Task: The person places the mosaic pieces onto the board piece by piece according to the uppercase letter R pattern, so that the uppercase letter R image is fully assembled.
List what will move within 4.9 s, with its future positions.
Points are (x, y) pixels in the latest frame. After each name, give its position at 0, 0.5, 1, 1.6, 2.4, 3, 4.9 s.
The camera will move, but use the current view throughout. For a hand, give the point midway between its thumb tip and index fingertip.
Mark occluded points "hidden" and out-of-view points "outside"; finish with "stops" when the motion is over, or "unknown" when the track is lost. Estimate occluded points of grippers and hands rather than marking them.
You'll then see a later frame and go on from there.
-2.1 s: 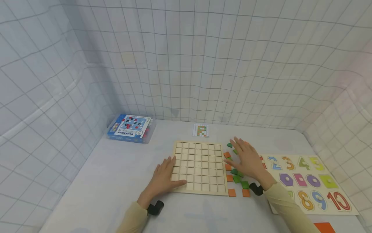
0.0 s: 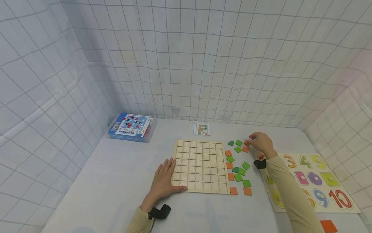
orange square mosaic tile: (247, 143) (247, 143) (247, 142) (246, 141) (218, 138) (199, 143) (193, 149)
right hand: (242, 140) (241, 141) (241, 141) (240, 141) (212, 139) (193, 143) (187, 149)

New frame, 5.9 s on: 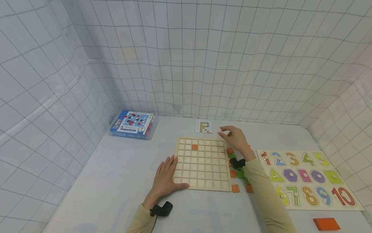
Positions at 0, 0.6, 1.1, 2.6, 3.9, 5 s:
green square mosaic tile: (240, 140) (240, 140) (240, 140) (241, 139) (226, 135) (196, 149)
right hand: (213, 131) (230, 129) (235, 135) (235, 140) (221, 136) (190, 150)

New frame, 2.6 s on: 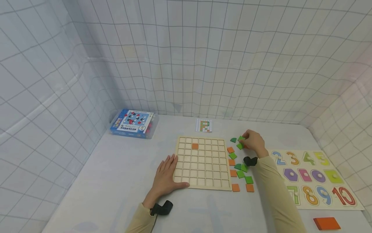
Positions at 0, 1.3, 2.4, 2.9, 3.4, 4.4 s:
green square mosaic tile: (241, 138) (226, 134) (196, 148) (194, 151) stops
right hand: (235, 139) (221, 135) (190, 149) (189, 150) (189, 151) (190, 153)

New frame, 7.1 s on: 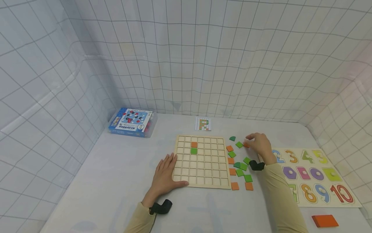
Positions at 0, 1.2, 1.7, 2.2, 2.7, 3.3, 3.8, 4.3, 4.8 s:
orange square mosaic tile: (246, 144) (248, 141) (246, 143) (231, 142) (214, 144) (197, 152) (193, 156) stops
right hand: (240, 140) (240, 144) (240, 145) (226, 142) (209, 145) (190, 153) (188, 156) stops

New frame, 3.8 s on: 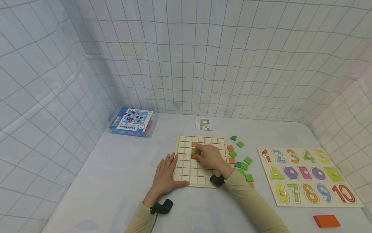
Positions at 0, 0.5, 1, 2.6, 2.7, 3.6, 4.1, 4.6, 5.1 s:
right hand: (188, 156) (189, 156) (190, 156) (219, 135) (222, 133) (233, 140) (233, 142) stops

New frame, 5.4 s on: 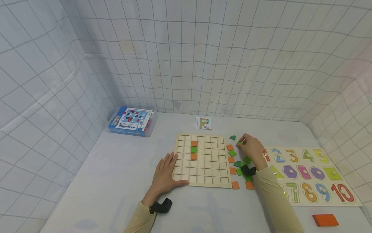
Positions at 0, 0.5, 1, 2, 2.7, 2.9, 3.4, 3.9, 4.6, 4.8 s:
green square mosaic tile: (241, 142) (229, 141) (206, 150) (193, 163) stops
right hand: (233, 143) (221, 142) (201, 151) (188, 161) (189, 161) (189, 162) (189, 163) (200, 150) (221, 140) (222, 143)

